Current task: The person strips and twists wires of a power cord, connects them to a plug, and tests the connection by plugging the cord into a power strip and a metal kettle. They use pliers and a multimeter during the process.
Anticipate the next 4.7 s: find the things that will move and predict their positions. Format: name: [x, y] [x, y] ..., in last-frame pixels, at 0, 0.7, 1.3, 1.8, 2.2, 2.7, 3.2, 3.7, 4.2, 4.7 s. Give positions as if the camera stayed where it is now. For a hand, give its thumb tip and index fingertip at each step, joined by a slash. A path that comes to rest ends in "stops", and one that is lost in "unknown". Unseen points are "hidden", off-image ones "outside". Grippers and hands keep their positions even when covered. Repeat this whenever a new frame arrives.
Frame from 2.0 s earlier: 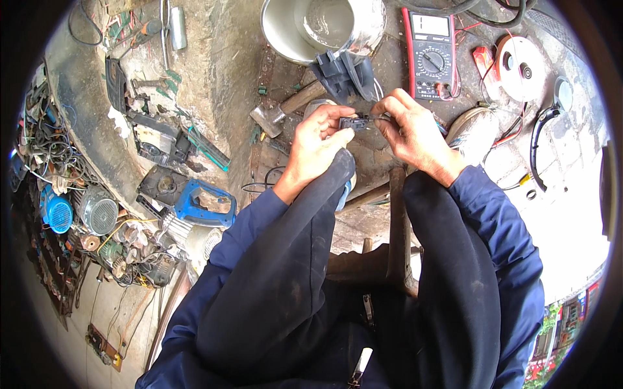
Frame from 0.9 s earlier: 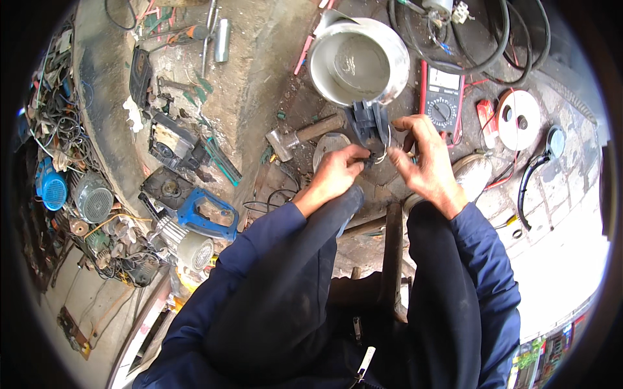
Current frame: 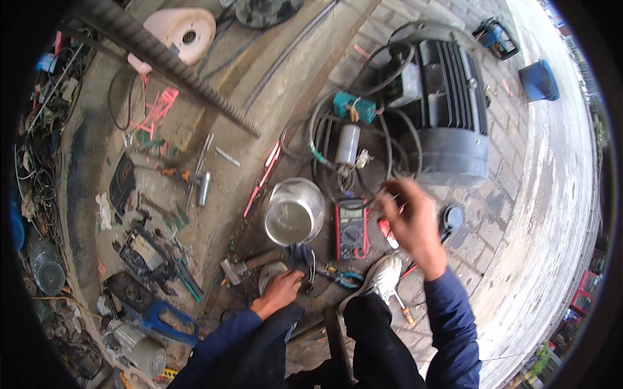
round black kettle base with cord: [268, 8] [268, 8] hidden hidden outside [100, 379] [103, 380] outside outside outside
left hand: [299, 282]/[302, 275] [257, 302]/[257, 295] [190, 366]/[193, 354] unknown
right hand: [383, 199]/[389, 188] [430, 19]/[432, 21] unknown

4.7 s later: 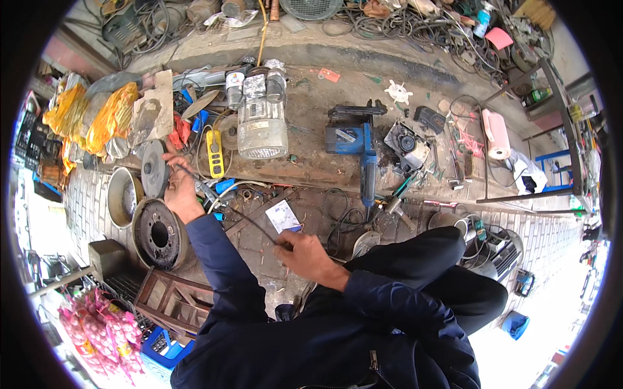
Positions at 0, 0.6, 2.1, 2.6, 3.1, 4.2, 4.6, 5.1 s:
round black kettle base with cord: [154, 168] [183, 162] [307, 209] stops
low wooden stool: hidden hidden hidden [321, 262] [313, 295] [312, 301] stops
left hand: [158, 170]/[163, 148] [173, 176]/[182, 160] [300, 227]/[295, 230] [320, 287]/[313, 282] [308, 314]/[305, 312] [269, 274]/[265, 277] [265, 253]/[260, 255] [260, 236]/[257, 238]
right hand: [275, 245]/[280, 241] [285, 270]/[289, 266] [436, 299]/[428, 300] [421, 239]/[415, 243] [417, 225]/[412, 229] [492, 242]/[488, 248] [287, 222]/[293, 218] [259, 223]/[263, 220]

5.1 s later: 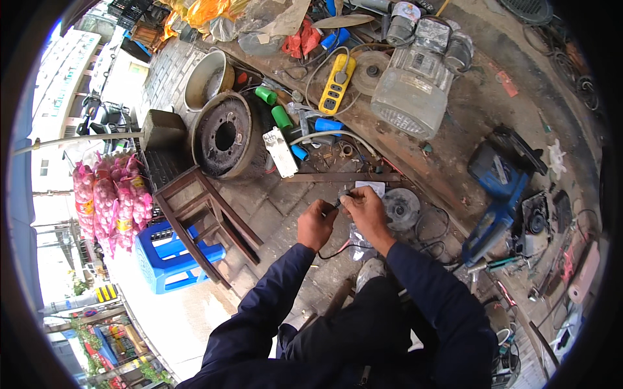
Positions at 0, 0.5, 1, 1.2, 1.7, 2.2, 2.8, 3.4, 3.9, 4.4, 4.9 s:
yellow power strip: [337, 84] [338, 84] [344, 96] stops
left hand: [335, 211]/[329, 210] [329, 97]/[322, 92] [339, 105]/[332, 103] [343, 107]/[336, 106] [345, 111]/[337, 108] [347, 113]/[338, 110] [346, 114]/[337, 110] [346, 114]/[337, 110] [347, 114]/[337, 110] [344, 113]/[334, 108] [343, 109]/[338, 107]
right hand: [343, 197]/[349, 195] [359, 175]/[359, 174] [345, 144]/[351, 139] [346, 136]/[352, 132] [345, 131]/[351, 128] [346, 130]/[352, 130] [347, 129]/[350, 128] [348, 130]/[351, 129] [345, 128]/[348, 128] [339, 126]/[345, 127] [340, 124]/[347, 118]

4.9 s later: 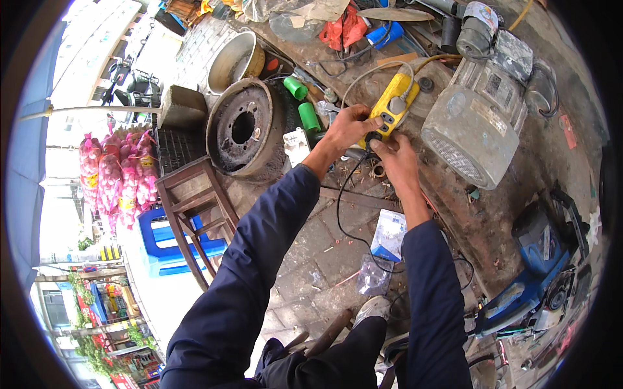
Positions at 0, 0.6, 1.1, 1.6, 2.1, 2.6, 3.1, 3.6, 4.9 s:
yellow power strip: [391, 109] [393, 115] [397, 117] [401, 121] [400, 118] [399, 118] [396, 115] [397, 106] [388, 119]
left hand: [384, 122]/[378, 119] [391, 128]/[381, 121] [393, 131]/[385, 124] [405, 129]/[393, 123] [392, 117]/[396, 123] [386, 119]/[397, 123] [383, 115]/[390, 117] [395, 131]/[387, 127] [315, 148]/[313, 141]
right hand: [377, 141]/[386, 134] [397, 145]/[380, 138] [412, 149]/[388, 142] [421, 151]/[390, 149] [414, 146]/[388, 143] [407, 142]/[385, 142] [398, 145]/[383, 142] [389, 142]/[382, 141] outside

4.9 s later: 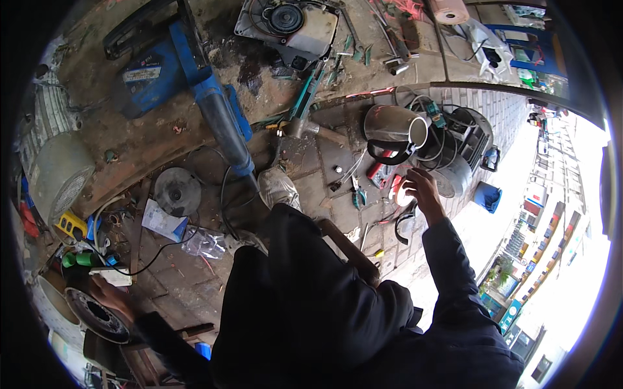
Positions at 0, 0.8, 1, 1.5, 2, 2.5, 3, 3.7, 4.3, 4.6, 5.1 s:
stainless steel kettle: [394, 129] [396, 129] [405, 128] [507, 113] [93, 88] [115, 249] [179, 204] [176, 198] [176, 198] [176, 204] [176, 204]
left hand: [94, 275]/[94, 271] [219, 253]/[219, 249] [220, 246]/[221, 243] [229, 232]/[226, 225] [193, 263]/[193, 255] [214, 270]/[214, 249] [208, 262]/[200, 254] [215, 253]/[215, 246] [220, 247]/[218, 239] [224, 247]/[222, 239] [216, 248]/[223, 240]
right hand: [412, 172]/[409, 170] [398, 153]/[394, 156] [413, 158]/[411, 159] [544, 200]/[526, 197] unknown

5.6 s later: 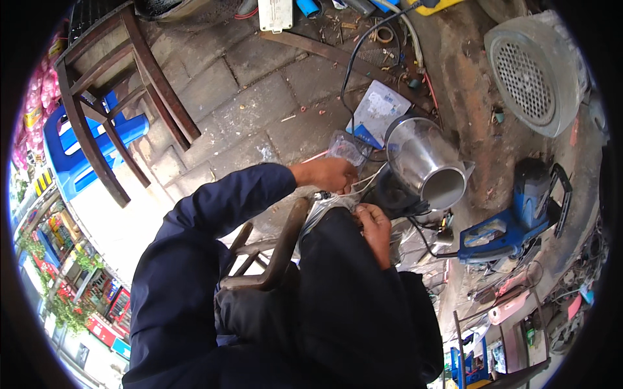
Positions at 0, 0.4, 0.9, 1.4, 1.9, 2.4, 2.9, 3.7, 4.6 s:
stainless steel kettle: [424, 163] [424, 163] [424, 163] [424, 163] [425, 163] [430, 168] [426, 165] [427, 165] [546, 285]
left hand: [350, 182]/[354, 184] [348, 183]/[353, 183] [350, 181]/[355, 185] [347, 180]/[351, 183] [350, 183]/[352, 184] [349, 187]/[353, 188] [348, 184]/[352, 186] [347, 185]/[352, 187] [430, 262]/[445, 253]
right hand: [361, 208]/[357, 208] [359, 195]/[351, 197] [356, 197]/[351, 198] [376, 210]/[379, 207] [389, 201]/[395, 195] [403, 207]/[398, 203] [397, 204]/[395, 201] [396, 204]/[394, 202] [478, 363]/[482, 343]

